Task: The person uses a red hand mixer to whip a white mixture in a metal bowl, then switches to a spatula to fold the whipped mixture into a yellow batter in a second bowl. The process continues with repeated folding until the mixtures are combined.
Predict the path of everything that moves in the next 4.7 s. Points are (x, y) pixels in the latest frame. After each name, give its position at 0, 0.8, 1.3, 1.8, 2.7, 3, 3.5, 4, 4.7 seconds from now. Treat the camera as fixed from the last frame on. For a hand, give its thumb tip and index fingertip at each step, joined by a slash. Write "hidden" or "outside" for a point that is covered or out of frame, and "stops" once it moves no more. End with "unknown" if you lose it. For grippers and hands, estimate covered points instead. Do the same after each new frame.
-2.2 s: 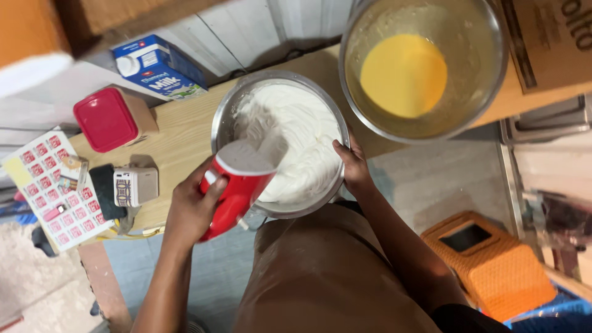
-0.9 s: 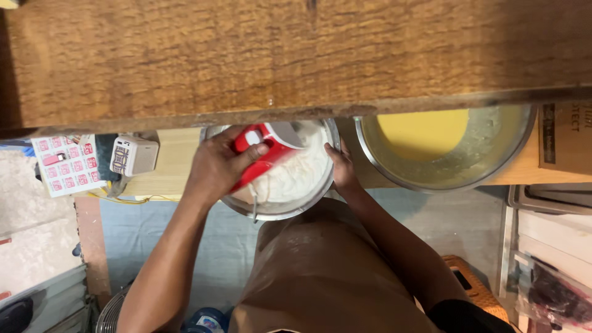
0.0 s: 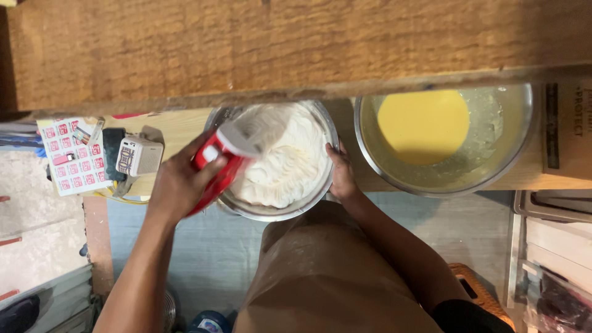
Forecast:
red hand mixer: (218, 166) (222, 158) (262, 135) (267, 165) (234, 139) (221, 197) (266, 168) (233, 146) (254, 140)
left hand: (224, 160)/(210, 132) (239, 167)/(215, 128) (275, 155)/(253, 119) (275, 179)/(260, 135) (245, 148)/(220, 110) (232, 196)/(214, 159) (273, 166)/(259, 136) (251, 147)/(223, 118) (268, 150)/(243, 115)

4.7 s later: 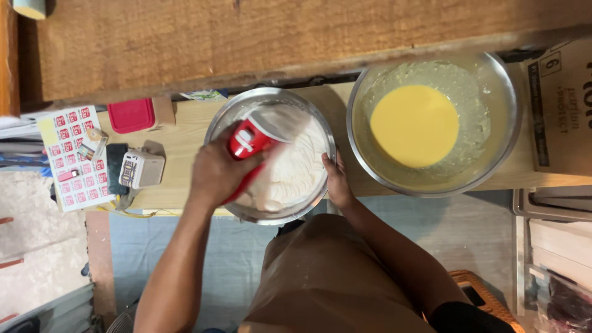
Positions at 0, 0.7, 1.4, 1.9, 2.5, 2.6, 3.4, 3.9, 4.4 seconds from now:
red hand mixer: (252, 148) (259, 151) (258, 145) (240, 187) (221, 205) (243, 200) (206, 168) (242, 183) (261, 156)
left hand: (265, 158)/(240, 125) (270, 157)/(245, 124) (268, 153)/(244, 120) (251, 193)/(235, 157) (234, 211)/(215, 173) (255, 206)/(236, 168) (215, 164)/(191, 141) (259, 177)/(246, 151) (273, 152)/(258, 132)

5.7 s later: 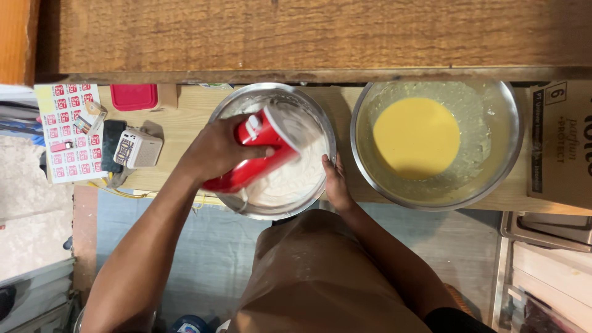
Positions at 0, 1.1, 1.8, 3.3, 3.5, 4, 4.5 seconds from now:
red hand mixer: (257, 150) (264, 158) (268, 147) (230, 154) (229, 149) (235, 169) (226, 182)
left hand: (270, 155)/(257, 124) (280, 161)/(265, 128) (279, 159)/(271, 116) (237, 161)/(233, 121) (236, 159)/(233, 124) (246, 181)/(247, 140) (235, 190)/(228, 150)
right hand: (324, 154)/(320, 141) (331, 151)/(321, 142) (360, 231)/(362, 233) (343, 201)/(354, 195) (346, 213)/(356, 199) (333, 217)/(336, 204) (376, 247)/(379, 248)

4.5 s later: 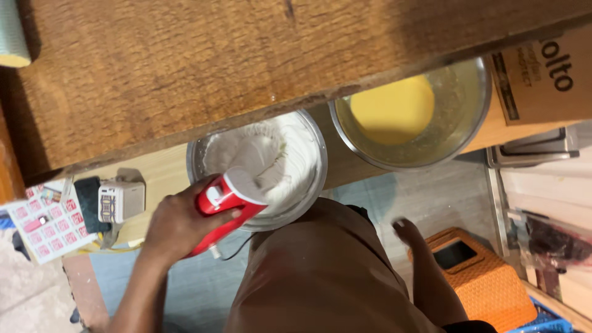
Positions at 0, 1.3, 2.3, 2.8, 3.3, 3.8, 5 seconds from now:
red hand mixer: (227, 205) (241, 140) (240, 197) (240, 212) (227, 170) (205, 182) (236, 158)
metal bowl of white whipped mixture: (257, 165) (257, 165) (257, 165) (245, 173) (229, 177) (242, 168) (258, 160)
left hand: (239, 211)/(218, 173) (261, 161)/(228, 125) (254, 196)/(228, 164) (246, 216)/(227, 181) (228, 164)/(225, 153) (204, 170)/(198, 159) (231, 144)/(223, 137)
right hand: (384, 216)/(386, 217) (388, 186)/(386, 184) (352, 188)/(349, 194) (324, 154)/(323, 164) (322, 154)/(322, 159) (326, 148)/(325, 155) (322, 142)/(322, 144)

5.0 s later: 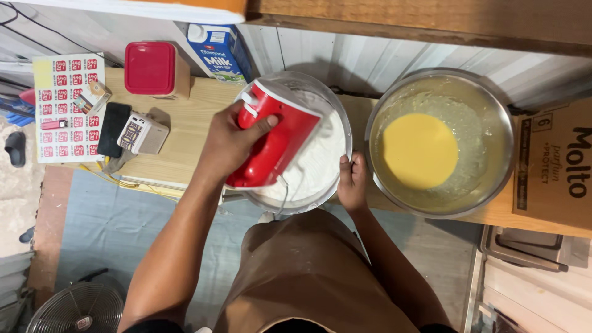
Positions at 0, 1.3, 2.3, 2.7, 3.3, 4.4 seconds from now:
red hand mixer: (272, 134) (262, 182) (232, 188) (250, 144) (216, 160) (213, 213)
left hand: (274, 119)/(267, 112) (266, 175)/(255, 160) (233, 169)/(230, 167) (246, 128)/(242, 129) (210, 138)/(206, 145) (203, 204)/(198, 198)

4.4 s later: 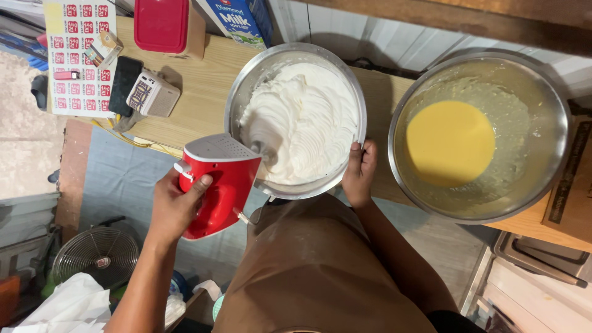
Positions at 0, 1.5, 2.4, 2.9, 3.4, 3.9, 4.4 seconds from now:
red hand mixer: (218, 187) (286, 124) (282, 110) (301, 132) (274, 146) (257, 136) (268, 108)
metal bowl of white whipped mixture: (296, 121) (290, 126) (290, 127) (284, 141) (286, 149) (286, 135) (300, 123)
left hand: (209, 177)/(204, 169) (295, 125)/(280, 95) (292, 121)/(275, 78) (313, 143)/(301, 107) (290, 157)/(284, 114) (279, 156)/(266, 110) (286, 135)/(270, 86)

